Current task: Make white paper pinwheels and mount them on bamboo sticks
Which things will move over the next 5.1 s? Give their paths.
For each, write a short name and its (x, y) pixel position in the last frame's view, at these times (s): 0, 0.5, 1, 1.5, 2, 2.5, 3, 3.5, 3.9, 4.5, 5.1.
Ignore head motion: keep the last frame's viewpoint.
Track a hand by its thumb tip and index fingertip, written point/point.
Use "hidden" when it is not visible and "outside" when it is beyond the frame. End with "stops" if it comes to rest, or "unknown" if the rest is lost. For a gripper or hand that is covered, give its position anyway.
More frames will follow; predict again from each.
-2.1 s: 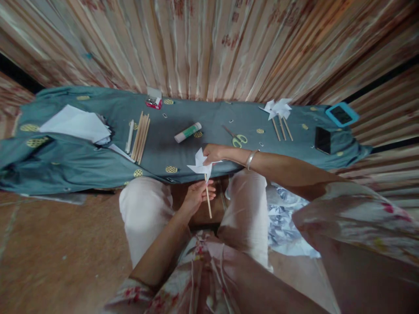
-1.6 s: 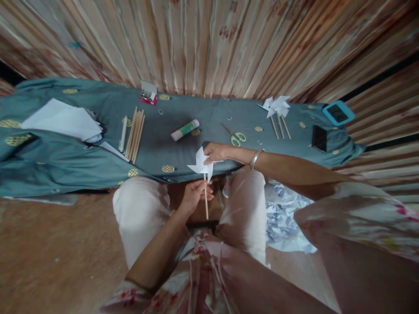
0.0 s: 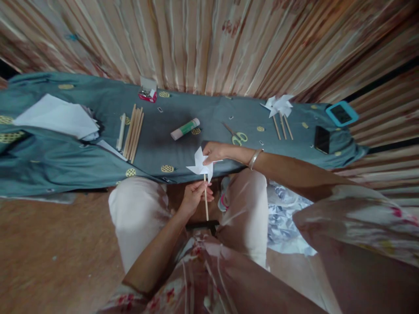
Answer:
white paper pinwheel on a bamboo stick: (203, 170) (205, 162) (195, 112) (203, 109) (214, 114) (226, 124) (224, 121) (225, 120) (227, 123) (226, 122) (224, 121)
left hand: (212, 181)/(212, 185) (213, 175)/(211, 179) (205, 126)/(202, 131) (209, 131)/(202, 130) (219, 136)/(211, 135) (222, 145)/(218, 143) (219, 142)/(216, 140) (220, 141)/(216, 139) stops
right hand: (205, 165)/(209, 163) (208, 136)/(207, 142) (206, 135)/(201, 145) (200, 139)/(200, 147) (239, 117)/(234, 119) (235, 117)/(236, 111) (229, 118)/(230, 114) (240, 112)/(236, 113) (245, 112)/(241, 116) (235, 119)/(233, 117) (232, 119)/(228, 121)

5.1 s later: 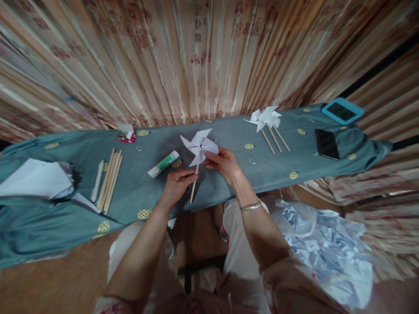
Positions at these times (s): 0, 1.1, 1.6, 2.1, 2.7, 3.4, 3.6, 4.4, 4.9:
right hand: (204, 152)/(205, 152) (207, 150)/(209, 157) (200, 156)/(203, 161) (196, 159)/(198, 164) (218, 143)/(219, 146) (211, 149)/(211, 152) (209, 151)/(211, 153) (198, 156)/(204, 162) (196, 158)/(202, 165)

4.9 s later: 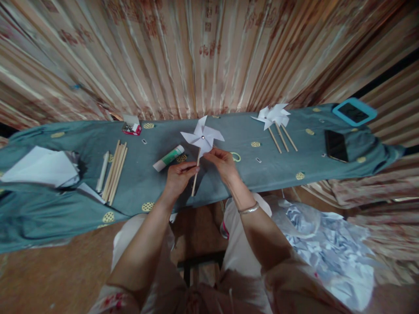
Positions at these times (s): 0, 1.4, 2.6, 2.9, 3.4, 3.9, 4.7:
right hand: (202, 154)/(208, 161) (223, 142)/(225, 147) (211, 150)/(215, 154) (207, 151)/(212, 156) (203, 153)/(208, 160) (200, 154)/(206, 162) (193, 159)/(199, 162)

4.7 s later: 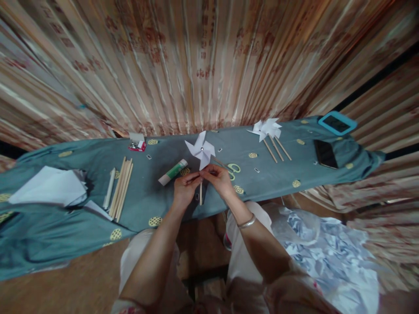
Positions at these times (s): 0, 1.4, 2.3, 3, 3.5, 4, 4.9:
white paper pinwheel on a bamboo stick: (202, 156) (206, 155) (206, 153) (206, 154) (227, 153) (266, 134) (268, 126)
left hand: (206, 177)/(203, 173) (209, 181)/(205, 178) (207, 180)/(204, 177) (208, 180)/(206, 177) (211, 181)/(211, 178) (209, 184)/(211, 181) (208, 183)/(211, 181)
right hand: (198, 172)/(204, 175) (218, 160)/(220, 163) (207, 166)/(213, 173) (203, 170)/(209, 175) (220, 164)/(223, 171) (266, 146)/(267, 147) (262, 139)/(266, 137)

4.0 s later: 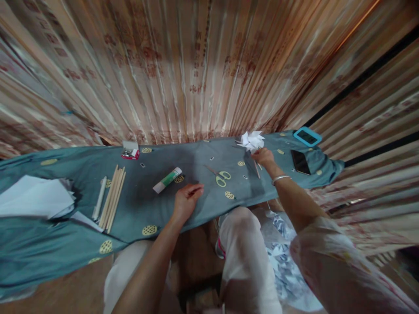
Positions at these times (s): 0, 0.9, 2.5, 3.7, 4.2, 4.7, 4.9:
right hand: (252, 156)/(253, 156) (248, 149)/(252, 148) (179, 193)/(180, 181) stops

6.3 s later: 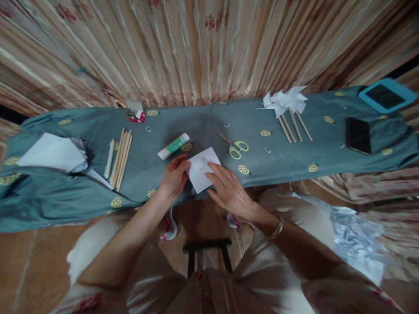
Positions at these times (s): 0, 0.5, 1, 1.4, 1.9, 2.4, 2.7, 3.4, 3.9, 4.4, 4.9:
left hand: (191, 162)/(187, 156) (193, 188)/(206, 179) (193, 177)/(197, 169) (204, 193)/(211, 179) (205, 194)/(209, 177) (206, 195)/(208, 176) (206, 195)/(209, 176) (200, 194)/(203, 177) (187, 196)/(188, 180) (195, 183)/(192, 165) (203, 176)/(210, 158)
right hand: (212, 187)/(204, 177) (214, 182)/(211, 184) (212, 171)/(212, 174) (213, 167)/(212, 171) (213, 166)/(213, 169) (213, 165)/(214, 169) (212, 165)/(213, 168) (218, 172)/(216, 166) (228, 174)/(221, 170) (218, 179)/(217, 174) (215, 180)/(213, 179)

